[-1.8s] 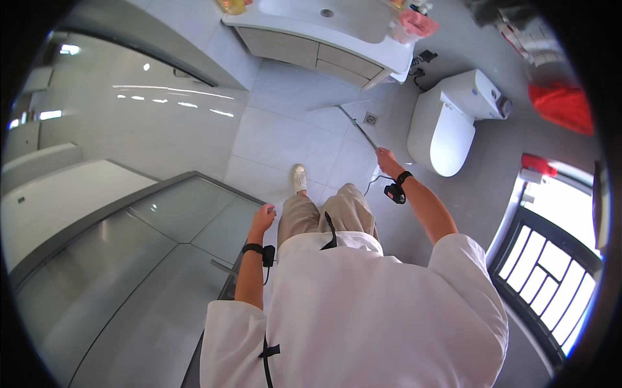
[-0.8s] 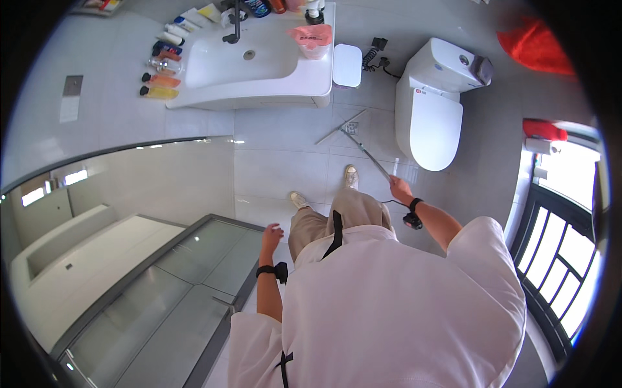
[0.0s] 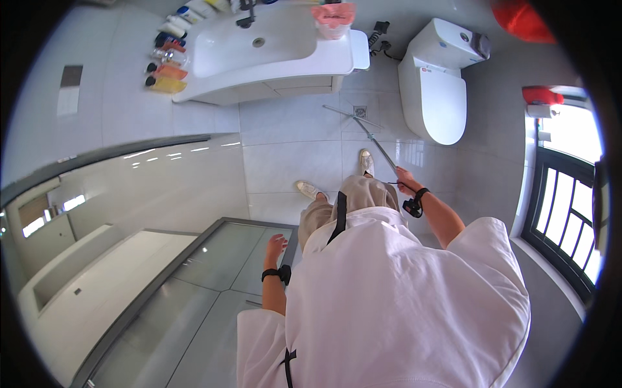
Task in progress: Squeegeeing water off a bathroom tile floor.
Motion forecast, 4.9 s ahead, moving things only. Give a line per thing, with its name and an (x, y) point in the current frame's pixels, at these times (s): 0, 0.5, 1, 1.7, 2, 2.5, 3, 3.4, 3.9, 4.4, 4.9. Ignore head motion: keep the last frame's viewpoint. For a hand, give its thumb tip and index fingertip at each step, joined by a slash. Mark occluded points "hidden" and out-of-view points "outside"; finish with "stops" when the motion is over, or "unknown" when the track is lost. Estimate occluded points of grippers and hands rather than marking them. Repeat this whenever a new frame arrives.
long-handled floor squeegee: (370, 137) (298, 164) (286, 157) (376, 112) (347, 132) (258, 186) (239, 207) (303, 162) (361, 127) (259, 139) (211, 156)
left hand: (277, 244)/(277, 241) (267, 239)/(268, 236) (291, 253)/(291, 249) (323, 227)/(320, 224) (313, 237)/(310, 233) (304, 259)/(303, 256) (317, 270)/(317, 267) (316, 262)/(316, 260) (285, 204)/(284, 200) (242, 221)/(237, 215) (121, 165)/(110, 156)
right hand: (386, 174)/(381, 175) (341, 177)/(339, 171) (333, 150)/(328, 147) (425, 119)/(419, 117) (399, 136)/(394, 134) (301, 174)/(299, 171) (272, 202)/(269, 195) (353, 157)/(350, 152) (402, 157)/(398, 151) (302, 150)/(299, 146) (239, 160)/(238, 157)

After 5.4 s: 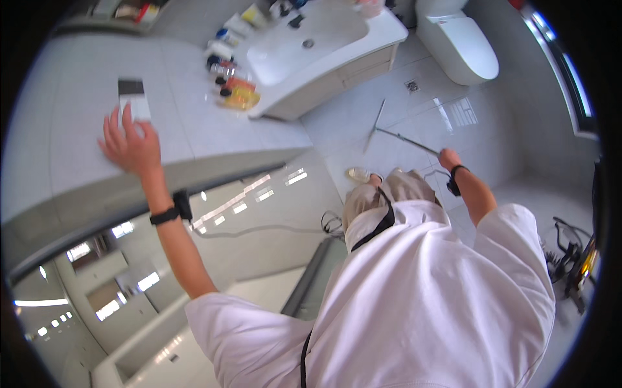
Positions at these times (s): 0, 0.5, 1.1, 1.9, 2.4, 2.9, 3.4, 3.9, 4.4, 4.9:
long-handled floor squeegee: (399, 137) (414, 155) (417, 176) (422, 181) (430, 157) (434, 97) (427, 131) (417, 136) (418, 140) (415, 148)
left hand: (134, 127)/(129, 111) (44, 143)/(29, 127) unknown
right hand: (432, 158)/(434, 155) (436, 189)/(438, 187) (413, 193)/(417, 190) (421, 209)/(421, 209) (430, 194)/(430, 189) (450, 129)/(447, 123) (456, 161)/(451, 151) (438, 144)/(435, 142) (436, 162)/(437, 161) (437, 172)/(438, 170)

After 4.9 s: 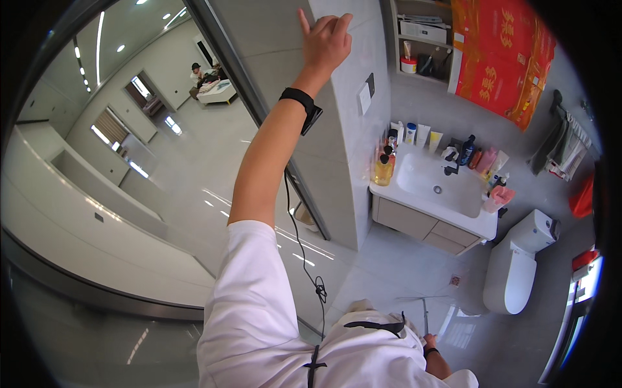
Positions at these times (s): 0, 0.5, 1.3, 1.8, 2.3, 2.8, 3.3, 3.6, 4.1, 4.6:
long-handled floor squeegee: (426, 313) (425, 316) (423, 299) (429, 300) (433, 296) (420, 288) (429, 292) (453, 292) (456, 300) (464, 294)
left hand: (343, 29)/(351, 18) (378, 88)/(380, 76) (435, 290)/(439, 285) (436, 289)/(438, 286) (438, 285)/(438, 284) (436, 267)/(435, 265) (431, 210)/(428, 208) (430, 174)/(428, 172) (422, 171)/(419, 171) (426, 187)/(419, 191)
right hand: (422, 342)/(423, 342) (423, 338)/(424, 341) (441, 306)/(441, 294) (447, 294)/(439, 290) (447, 290)/(440, 288) (446, 291)/(440, 288) (445, 301)/(440, 297) (454, 314)/(452, 308) (444, 336)/(443, 337) (456, 332)/(455, 335)

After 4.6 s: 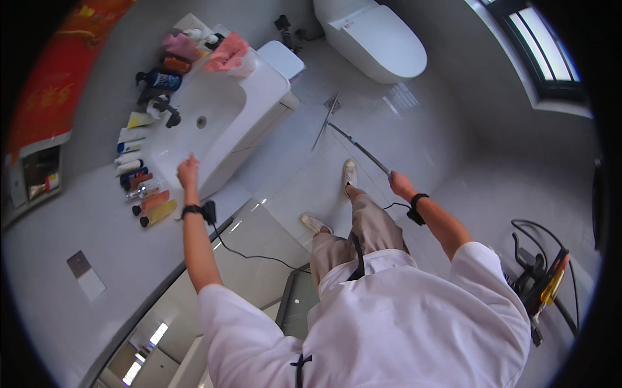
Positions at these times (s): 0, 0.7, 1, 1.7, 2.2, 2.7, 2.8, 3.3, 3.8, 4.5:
long-handled floor squeegee: (352, 140) (328, 133) (324, 154) (338, 210) (378, 174) (370, 136) (365, 140) (323, 132) (256, 191) (311, 165)
left hand: (192, 154)/(195, 163) (287, 308)/(288, 309) (272, 278)/(273, 283) (280, 277)/(285, 282) (292, 272)/(293, 276) (307, 272)/(310, 274) (313, 271)/(317, 273) (324, 293)/(333, 298) (304, 286)/(314, 286) (331, 267)/(341, 265)
right hand: (390, 178)/(393, 178) (369, 161)/(373, 161) (358, 181)/(361, 186) (384, 225)/(387, 232) (408, 196)/(411, 200) (409, 153)/(411, 152) (407, 154)/(409, 153) (359, 147)/(362, 142) (287, 174)/(287, 170) (355, 153)/(356, 147)

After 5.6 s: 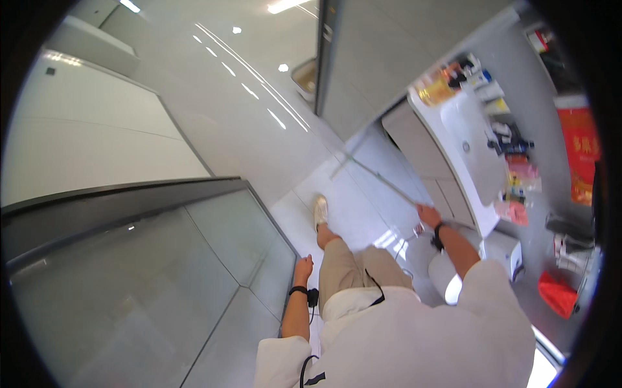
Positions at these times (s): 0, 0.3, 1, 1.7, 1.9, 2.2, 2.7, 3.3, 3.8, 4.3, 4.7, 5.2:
long-handled floor squeegee: (377, 176) (388, 218) (411, 202) (413, 189) (412, 185) (407, 169) (400, 147) (398, 175) (405, 208) (403, 254) (396, 266) (400, 230)
left hand: (309, 255)/(311, 264) (299, 229)/(299, 236) (298, 203)/(294, 211) (290, 223)/(288, 228) (293, 226)/(291, 233) (301, 227)/(298, 234) (287, 241)/(286, 250) (297, 212)/(293, 220) (320, 134)/(306, 115) (326, 223)/(320, 223) (302, 247)/(296, 249) (322, 227)/(322, 227)
right hand: (418, 207)/(419, 208) (412, 251)/(412, 250) (442, 248)/(444, 242) (457, 244)/(459, 236) (455, 239)/(458, 230) (447, 207)/(448, 200) (426, 167)/(425, 167) (435, 221)/(437, 222) (441, 248)/(441, 241) (412, 291)/(411, 289) (403, 300)/(406, 297) (427, 257)/(427, 250)

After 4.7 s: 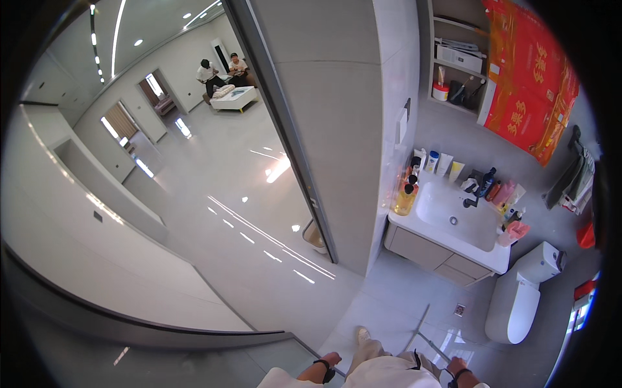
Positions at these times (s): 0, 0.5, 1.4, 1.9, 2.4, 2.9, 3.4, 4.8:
long-handled floor squeegee: (431, 344) (417, 313) (389, 301) (449, 328) (430, 325) (386, 299) (395, 311) (422, 320)
left hand: (341, 361)/(337, 363) (353, 340)/(354, 340) (360, 355)/(360, 356) (385, 344)/(385, 347) (352, 363)/(352, 365) (330, 358)/(330, 359) (347, 362)/(347, 365) (355, 345)/(355, 348)
right hand: (450, 366)/(453, 363) (448, 320)/(448, 315) (427, 321)/(423, 319) (470, 335)/(466, 331) (448, 328)/(448, 324) (418, 317)/(419, 315) (428, 325)/(427, 322) (446, 337)/(444, 333)

